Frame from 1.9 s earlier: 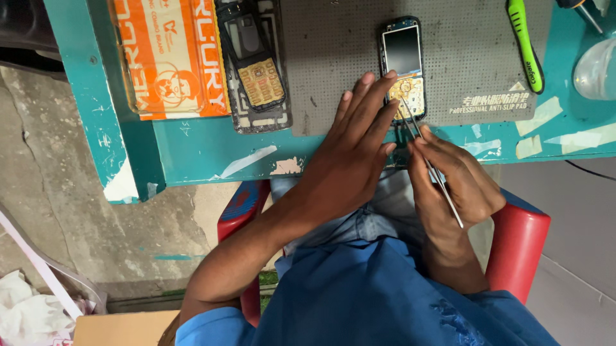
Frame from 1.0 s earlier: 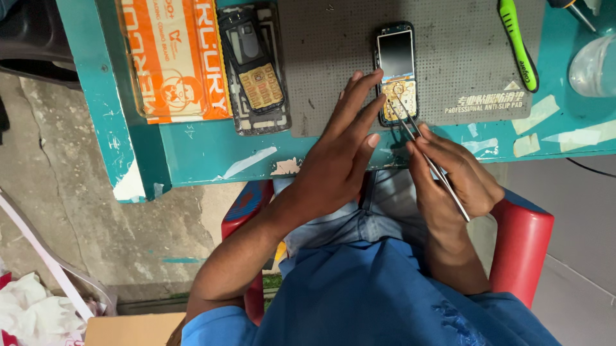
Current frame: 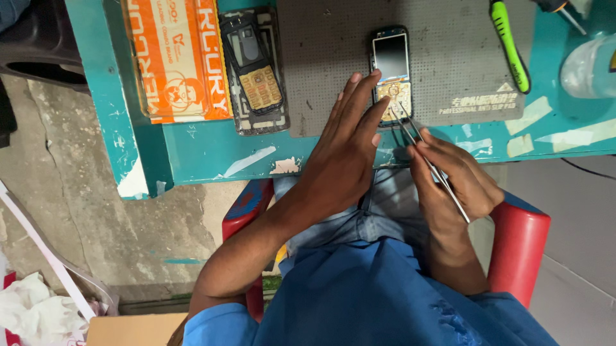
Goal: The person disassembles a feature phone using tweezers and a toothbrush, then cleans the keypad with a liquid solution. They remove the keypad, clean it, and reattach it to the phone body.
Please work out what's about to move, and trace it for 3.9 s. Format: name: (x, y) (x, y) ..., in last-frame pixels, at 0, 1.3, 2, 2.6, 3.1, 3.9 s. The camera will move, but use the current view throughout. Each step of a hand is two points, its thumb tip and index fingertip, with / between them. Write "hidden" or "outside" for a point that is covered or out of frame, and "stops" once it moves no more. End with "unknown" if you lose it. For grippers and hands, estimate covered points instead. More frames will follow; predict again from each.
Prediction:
metal tweezers: (432, 167) (466, 195) (465, 189) (466, 181) (464, 172) (469, 180)
left hand: (374, 142)/(387, 105) (380, 173)/(381, 144) (374, 160)/(381, 141) (374, 157)/(371, 146) (371, 157)/(366, 147) (375, 133)/(375, 114)
right hand: (414, 149)/(426, 146) (434, 181)/(446, 169) (434, 181)/(441, 169) (440, 172)/(449, 159) (441, 167)/(446, 155) (443, 169)/(451, 159)

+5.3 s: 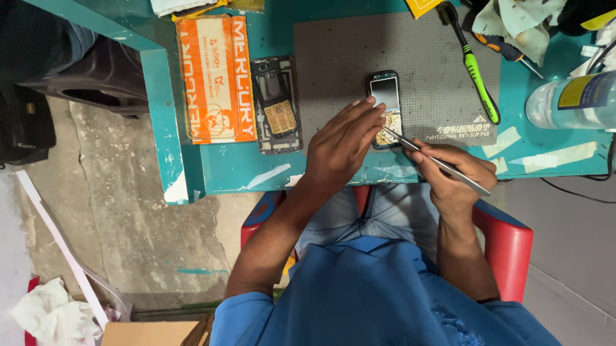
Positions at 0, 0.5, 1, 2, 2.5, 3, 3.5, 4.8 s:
metal tweezers: (438, 162) (450, 159) (453, 160) (463, 159) (463, 158) (462, 158) (473, 157) (469, 139)
left hand: (381, 127)/(381, 111) (381, 128)/(388, 116) (388, 143)/(386, 125) (393, 154)/(393, 134) (394, 154)/(394, 134) (393, 153)/(391, 134) (387, 145)/(386, 125) (383, 135)/(385, 114)
right hand: (416, 149)/(424, 143) (426, 145)/(430, 137) (431, 157)/(435, 150) (442, 157)/(441, 151) (441, 157)/(441, 150) (445, 154)/(445, 148) (447, 156)/(446, 150) (457, 144)/(458, 128)

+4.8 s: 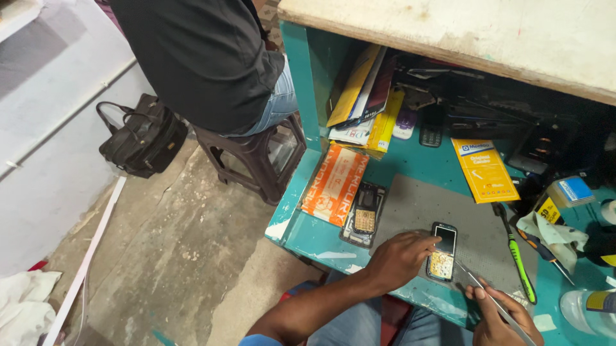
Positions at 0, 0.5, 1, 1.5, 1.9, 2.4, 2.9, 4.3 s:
metal tweezers: (495, 303) (493, 304) (492, 307) (494, 308) (496, 311) (498, 318) (496, 320) (491, 319)
left hand: (431, 254)/(438, 239) (431, 256)/(439, 242) (430, 257)/(438, 246) (433, 260)/(438, 248) (432, 259)/(436, 248) (433, 263)/(439, 250) stops
right hand: (483, 302)/(486, 290) (482, 298)/(479, 290) (482, 302)/(483, 294) (484, 304)/(483, 296) (485, 305)/(483, 298) (477, 313)/(476, 303) (478, 306)/(482, 305) (473, 303)/(479, 300)

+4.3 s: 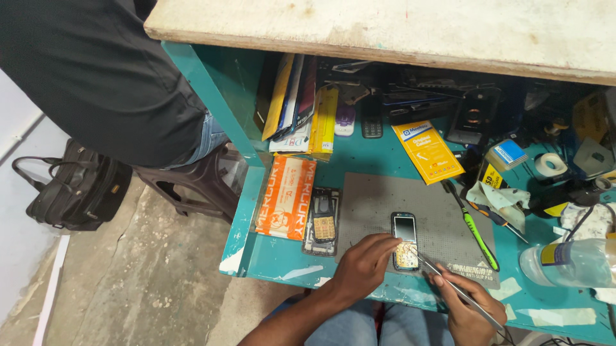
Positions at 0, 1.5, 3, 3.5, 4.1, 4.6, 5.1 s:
right hand: (438, 277)/(443, 273) (440, 278)/(444, 274) (439, 279)/(444, 272) (441, 284)/(443, 276) (448, 289)/(439, 278) (447, 288)/(443, 278) (448, 283)/(450, 275)

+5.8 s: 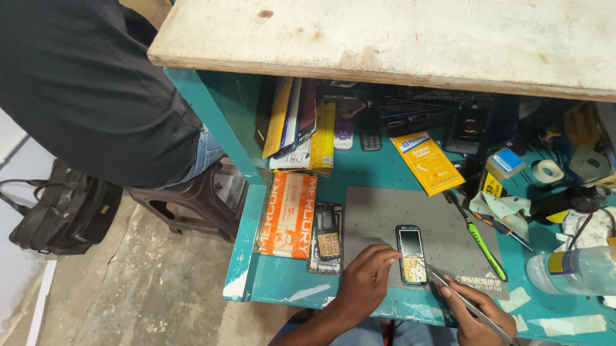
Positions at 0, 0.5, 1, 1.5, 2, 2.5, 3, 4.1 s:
left hand: (391, 261)/(397, 253) (394, 259)/(396, 251) (402, 265)/(391, 261) (397, 262)/(388, 263) (395, 264)/(391, 258) (392, 260)/(397, 256) (390, 257)/(396, 250) (398, 263)/(389, 262)

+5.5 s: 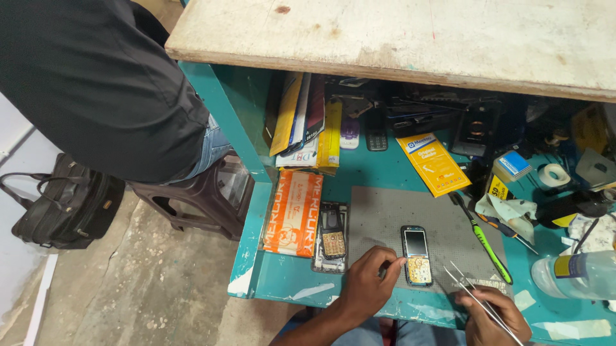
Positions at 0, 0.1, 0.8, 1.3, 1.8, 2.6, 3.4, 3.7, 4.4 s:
metal tweezers: (481, 304) (484, 304) (477, 310) (470, 298) (469, 295) (465, 287) (475, 304) stops
left hand: (402, 262)/(393, 262) (403, 262)/(392, 262) (403, 264)/(392, 263) (400, 263)/(391, 260) (399, 260)/(393, 257) (389, 263)/(401, 252) stops
right hand: (463, 297)/(471, 296) (465, 299)/(470, 300) (460, 298)/(460, 289) (458, 286)/(453, 278) (455, 289)/(456, 280) (470, 286)/(456, 276) (474, 287)/(459, 280) (464, 286)/(455, 278) (457, 293)/(457, 279)

